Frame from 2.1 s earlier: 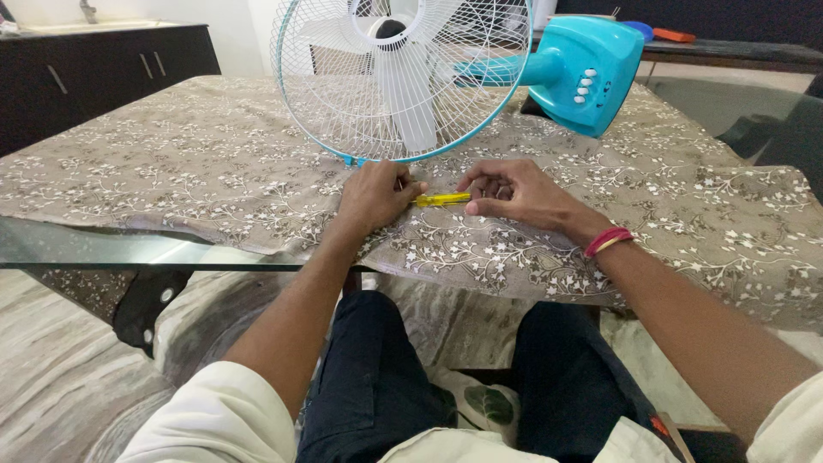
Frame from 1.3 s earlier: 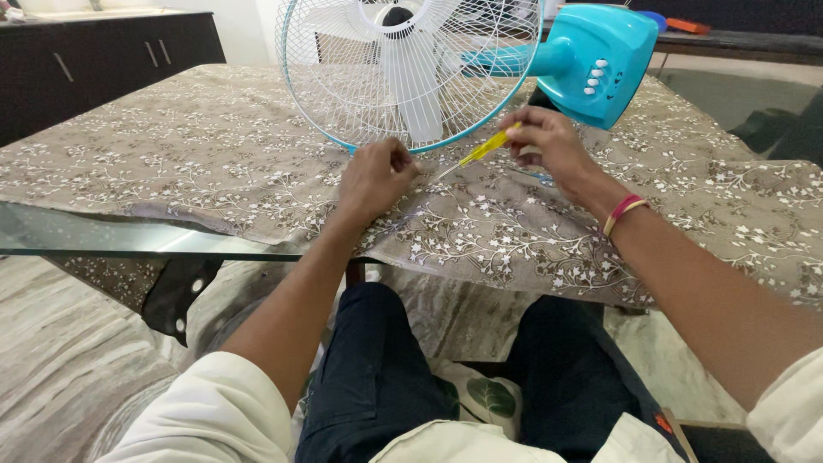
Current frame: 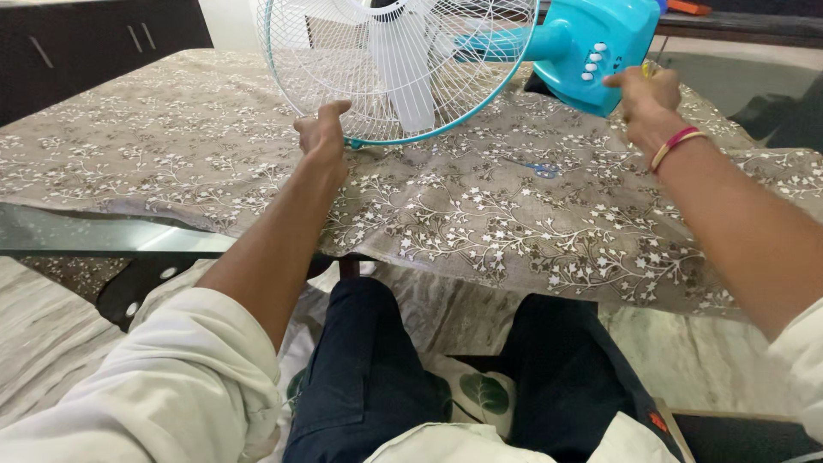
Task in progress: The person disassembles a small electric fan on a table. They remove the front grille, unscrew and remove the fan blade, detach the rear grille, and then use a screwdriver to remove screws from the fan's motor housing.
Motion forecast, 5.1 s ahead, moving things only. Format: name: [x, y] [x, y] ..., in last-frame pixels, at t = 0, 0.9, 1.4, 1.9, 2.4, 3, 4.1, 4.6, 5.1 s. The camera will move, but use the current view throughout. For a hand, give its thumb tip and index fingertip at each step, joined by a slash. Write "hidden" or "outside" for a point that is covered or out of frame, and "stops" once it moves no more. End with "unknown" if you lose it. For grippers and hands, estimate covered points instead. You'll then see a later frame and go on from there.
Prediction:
yellow screwdriver: [647, 71] [681, 58] [725, 76] [659, 17] [468, 8] hidden hidden hidden [535, 63]
turquoise table fan: [530, 42] [553, 48] [588, 59] [592, 67] [617, 59] stops
white wire front grille: [386, 13] [410, 45] [446, 34] [446, 24] [442, 18] [442, 12] [417, 23] [273, 1] [179, 11]
translucent white fan blade: [396, 36] [418, 54] [455, 50] stops
left hand: [351, 110]/[306, 129] [362, 81]/[335, 116] [407, 106]/[360, 141] [420, 130]/[320, 130] [390, 133]/[321, 125] [391, 119]/[344, 118] [317, 100]/[316, 80] [162, 4]/outside unknown
right hand: [611, 83]/[631, 87] [636, 77]/[660, 68] [681, 87]/[710, 73] [621, 22]/[641, 9] [444, 53]/[457, 17] [465, 36]/[513, 28] [444, 39]/[470, 5] unknown

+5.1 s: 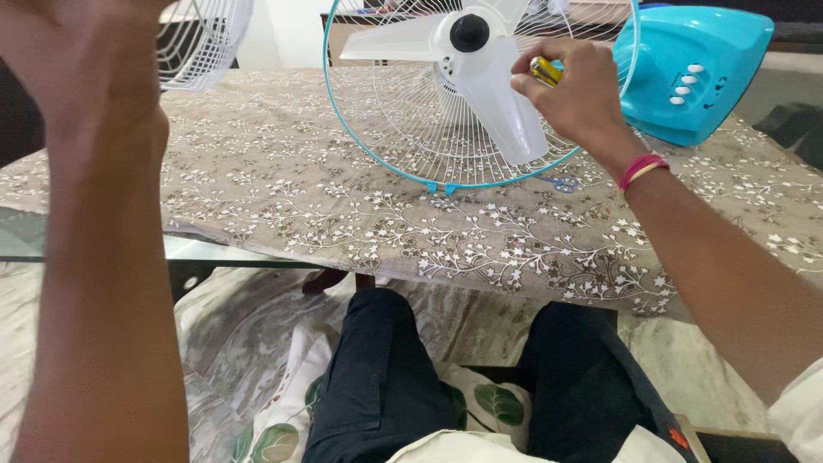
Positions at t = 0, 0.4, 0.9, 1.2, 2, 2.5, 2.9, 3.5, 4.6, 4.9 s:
yellow screwdriver: [545, 71] [546, 106] [538, 126] [527, 139] [528, 173] [541, 187] [583, 200] [608, 136] [617, 187] [617, 187]
turquoise table fan: [624, 64] [624, 64] [624, 64] [624, 64] [599, 75] [602, 80] [612, 84] [615, 67] stops
white wire front grille: [229, 29] [149, 40] [177, 102] [204, 135] [221, 160] stops
beige floral tablecloth: [418, 197] [418, 197] [418, 197] [418, 197] [418, 197] [419, 207] [424, 227] [422, 217] stops
right hand: [515, 80]/[520, 71] [516, 117]/[518, 110] [510, 137]/[514, 127] [502, 156]/[506, 144] [499, 195]/[509, 177] [520, 196]/[523, 184] [552, 213]/[560, 201] [607, 118]/[626, 121] [549, 59]/[552, 31] [488, 62]/[493, 17]

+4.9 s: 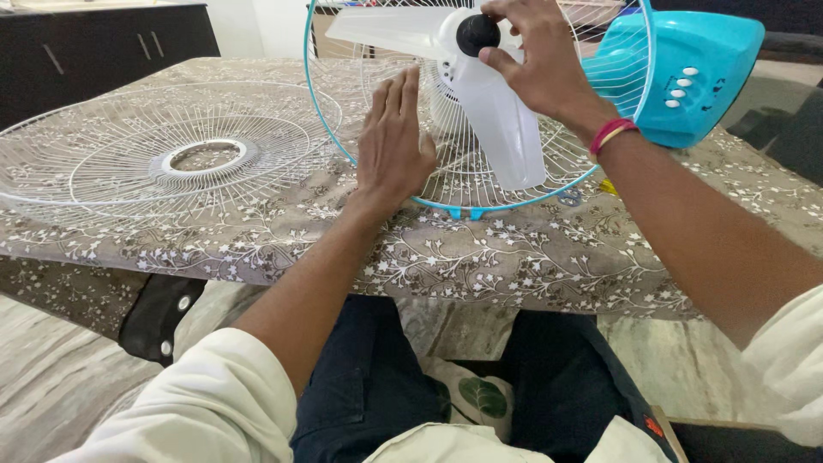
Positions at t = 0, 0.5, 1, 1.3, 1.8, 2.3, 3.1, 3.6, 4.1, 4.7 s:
translucent white fan blade: [471, 59] [471, 59] [470, 59] [468, 62] [468, 62] [456, 57] [461, 51] [470, 62] [460, 63] [450, 57]
left hand: [420, 138]/[407, 67] [415, 141]/[406, 66] [413, 137]/[404, 59] [415, 144]/[405, 67] [439, 141]/[407, 71] [433, 121]/[432, 80] [376, 62]/[412, 55] [442, 92]/[419, 40] [450, 140]/[414, 62] [431, 138]/[417, 36]
right hand: [484, 58]/[490, 12] [479, 48]/[468, 19] [479, 48]/[474, 14] [477, 46]/[473, 17] [471, 47]/[484, 19] [453, 36]/[492, 21] [462, 27]/[485, 14] [463, 20]/[488, 23] unknown

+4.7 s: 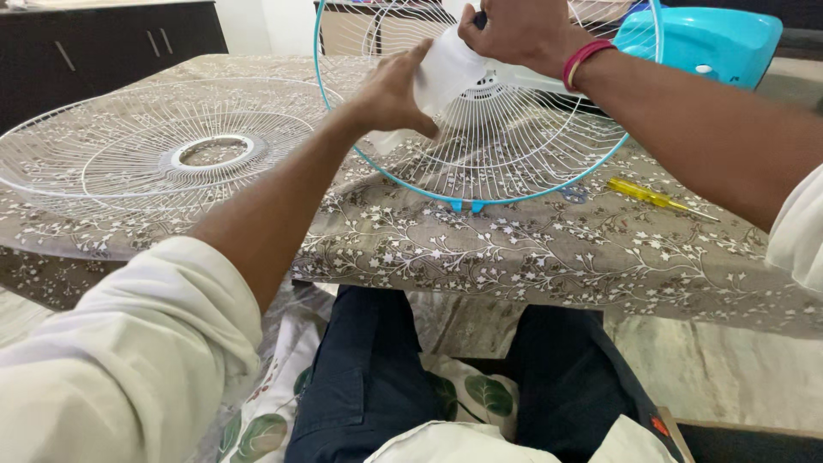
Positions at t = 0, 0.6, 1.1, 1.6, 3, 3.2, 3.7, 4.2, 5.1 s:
translucent white fan blade: [457, 57] [471, 64] [457, 52] [463, 58] [457, 50] [461, 52] [466, 57] [463, 53] [470, 59]
black blade cap nut: [480, 19] [477, 19] [477, 17] [480, 25] [481, 29] [485, 33] stops
left hand: [436, 137]/[423, 34] [513, 137]/[426, 94] [547, 163]/[509, 135] [427, 56]/[393, 15] [424, 86]/[414, 40] [425, 82]/[395, 21] [414, 127]/[396, 56] [410, 139]/[390, 77] [408, 148]/[393, 82]
right hand: [471, 18]/[496, 23] [473, 13]/[487, 17] [470, 13]/[485, 21] [470, 33]/[492, 14] [469, 40]/[495, 22] [480, 47]/[494, 26] [470, 51]/[501, 25] [478, 62]/[499, 28] [477, 85]/[501, 33]

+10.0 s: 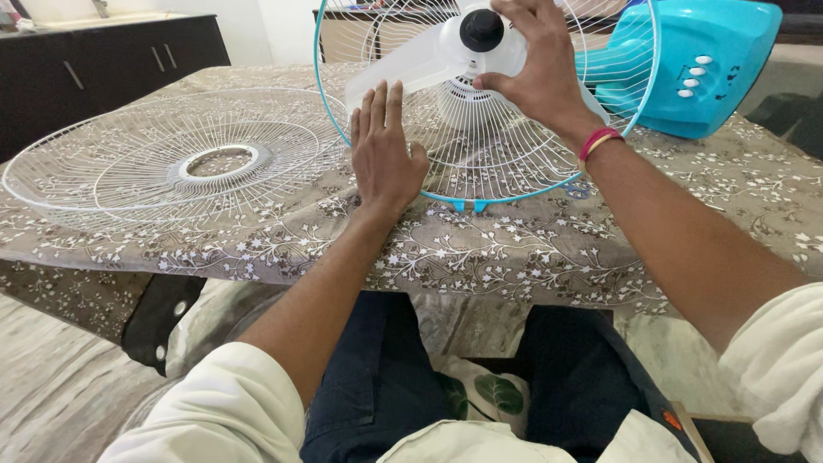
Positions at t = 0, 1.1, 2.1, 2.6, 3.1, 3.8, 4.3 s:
black blade cap nut: [481, 31] [482, 31] [484, 32] [482, 33] [484, 32] [483, 33] [443, 169]

